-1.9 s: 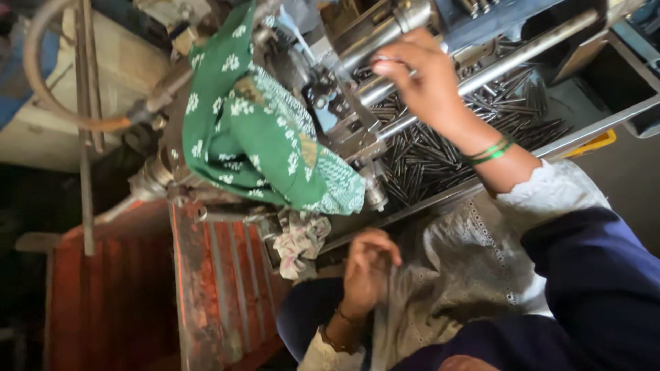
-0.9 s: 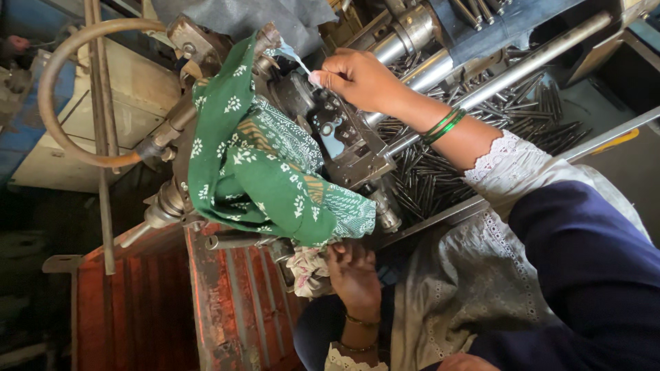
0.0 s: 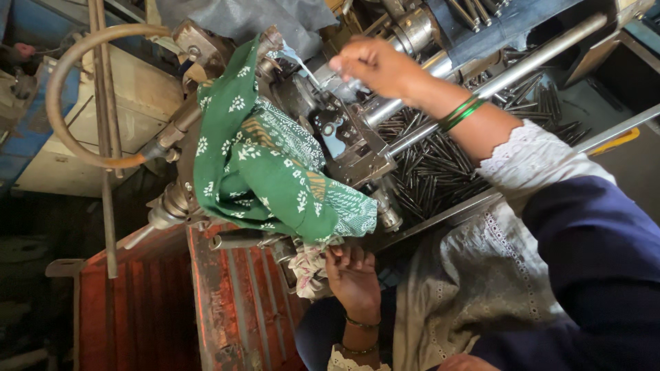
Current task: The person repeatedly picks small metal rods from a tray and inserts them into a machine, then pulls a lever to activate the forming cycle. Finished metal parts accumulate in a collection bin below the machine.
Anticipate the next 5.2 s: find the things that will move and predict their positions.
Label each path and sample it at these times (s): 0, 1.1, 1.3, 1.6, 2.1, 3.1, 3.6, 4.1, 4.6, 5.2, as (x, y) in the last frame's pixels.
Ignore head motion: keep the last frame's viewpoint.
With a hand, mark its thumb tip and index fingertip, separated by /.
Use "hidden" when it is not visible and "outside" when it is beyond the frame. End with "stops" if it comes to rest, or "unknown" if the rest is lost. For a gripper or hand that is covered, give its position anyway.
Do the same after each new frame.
small metal rod: (332, 78) (352, 68) (326, 80) (333, 73) (329, 76) hidden hidden hidden hidden hidden
small metal rod: hidden hidden hidden hidden hidden hidden hidden (462, 27) (457, 62) (477, 46)
left hand: (325, 254)/(338, 257) (327, 252)/(340, 254) (324, 253)/(338, 255) (324, 253)/(337, 255) (324, 255)/(336, 256) (326, 252)/(339, 254) (328, 250)/(341, 253) (259, 272)/(270, 260) (244, 231)/(242, 218) (265, 196)/(280, 214)
right hand: (335, 66)/(346, 80) (352, 50)/(366, 58) (331, 67)/(348, 77) (340, 53)/(355, 63) (344, 50)/(336, 57) (343, 64)/(320, 67) (464, 9)/outside (467, 46)/(460, 21) (461, 74)/(458, 63) (473, 56)/(462, 55)

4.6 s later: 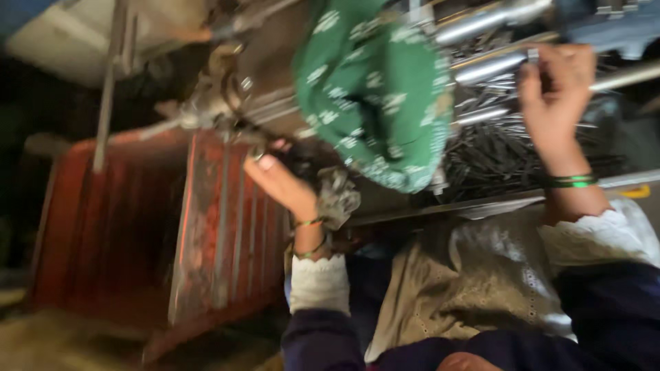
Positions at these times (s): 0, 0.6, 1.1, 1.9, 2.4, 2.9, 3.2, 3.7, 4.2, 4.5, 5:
small metal rod: (533, 57) (556, 48) (552, 50) (546, 53) (540, 55) (530, 58) (522, 60) (519, 62) stops
left hand: (264, 157)/(264, 145) (292, 131)/(301, 154) (296, 133)/(300, 153) (291, 132)/(299, 152) (289, 132)/(299, 153) (281, 136)/(288, 153) (276, 139)/(283, 158) stops
right hand: (532, 71)/(534, 58) (548, 57)/(536, 53) (546, 54)/(527, 43) (539, 64)/(540, 51) (533, 63)/(535, 54) (526, 66)/(526, 56) (516, 69)/(516, 55) (512, 72)/(514, 55) (511, 72)/(511, 56) stops

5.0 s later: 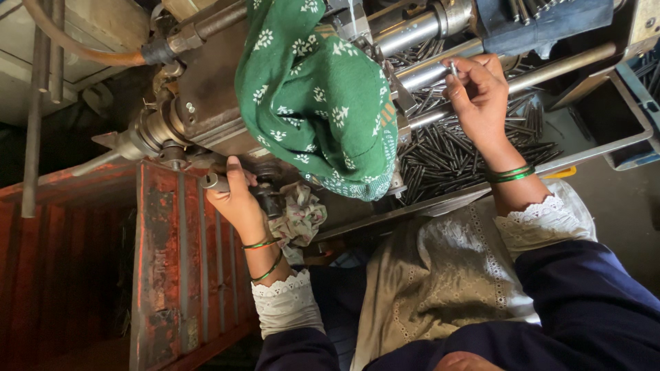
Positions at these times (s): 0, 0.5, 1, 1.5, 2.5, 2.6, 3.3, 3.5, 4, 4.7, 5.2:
small metal rod: (454, 70) (453, 71) (452, 70) (451, 71) (449, 72) (449, 72) (447, 73) (451, 71) (451, 75) (377, 61) hidden
left hand: (232, 159)/(241, 178) (232, 160)/(240, 178) (232, 159)/(241, 176) (231, 159)/(240, 177) (232, 159)/(240, 176) (232, 160)/(240, 177) (232, 159)/(240, 176) (232, 160)/(239, 175) (224, 162)/(233, 175) (215, 163)/(226, 174) (215, 167)/(225, 176)
right hand: (449, 77)/(446, 64) (448, 77)/(447, 66) (447, 78)/(445, 65) (447, 79)/(445, 66) (445, 81)/(444, 65) (445, 80)/(444, 66) (444, 81)/(442, 68) (446, 78)/(445, 68) (440, 83)/(444, 74) (379, 55)/(383, 58) (338, 35)/(351, 51)

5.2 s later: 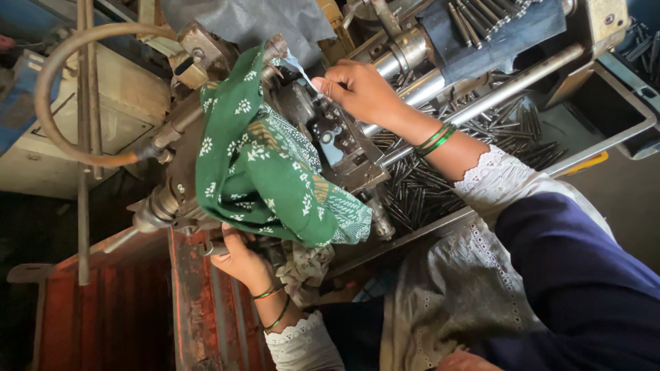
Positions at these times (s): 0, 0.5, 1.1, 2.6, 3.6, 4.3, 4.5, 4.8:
right hand: (315, 85)/(332, 95) (315, 90)/(331, 96) (360, 59)/(355, 50) (368, 96)/(338, 68) (374, 98)/(342, 74) (408, 69)/(398, 45) (460, 35)/(467, 7) (461, 35)/(465, 4)

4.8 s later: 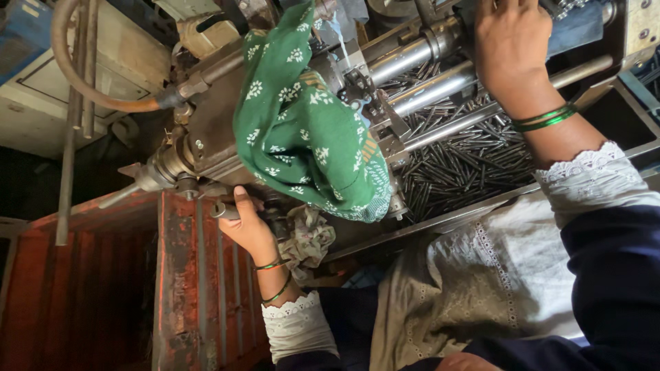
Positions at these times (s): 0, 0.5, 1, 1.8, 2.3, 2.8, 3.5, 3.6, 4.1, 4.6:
small metal rod: hidden (481, 81) (469, 87) (465, 91) (462, 92) (462, 92) stops
right hand: (487, 36)/(496, 5) (487, 94)/(481, 74) (471, 91)/(467, 80) (463, 94)/(462, 84) (461, 95)/(460, 84) (461, 96)/(459, 86) (460, 97)/(456, 87) stops

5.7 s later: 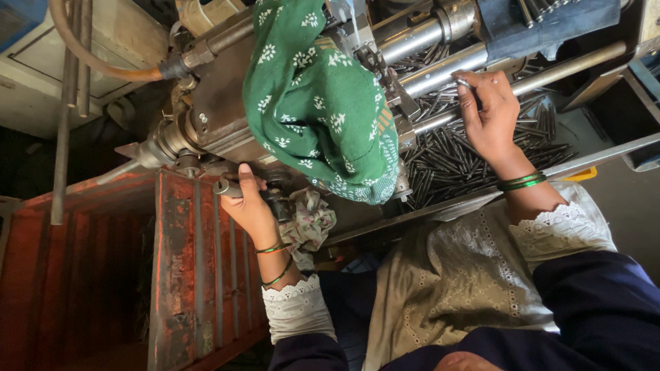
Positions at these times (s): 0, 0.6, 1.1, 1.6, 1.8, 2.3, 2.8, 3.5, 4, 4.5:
small metal rod: (463, 82) (462, 83) (462, 84) (461, 83) (462, 83) (462, 84) (461, 85) (460, 91) (449, 93) (418, 50)
right hand: (462, 86)/(459, 77) (461, 87)/(458, 77) (461, 87)/(458, 77) (459, 87)/(456, 77) (459, 88)/(457, 78) (457, 89)/(455, 78) (455, 89)/(455, 79) (452, 95)/(456, 88) (446, 99)/(455, 86) (406, 56)/(416, 55)

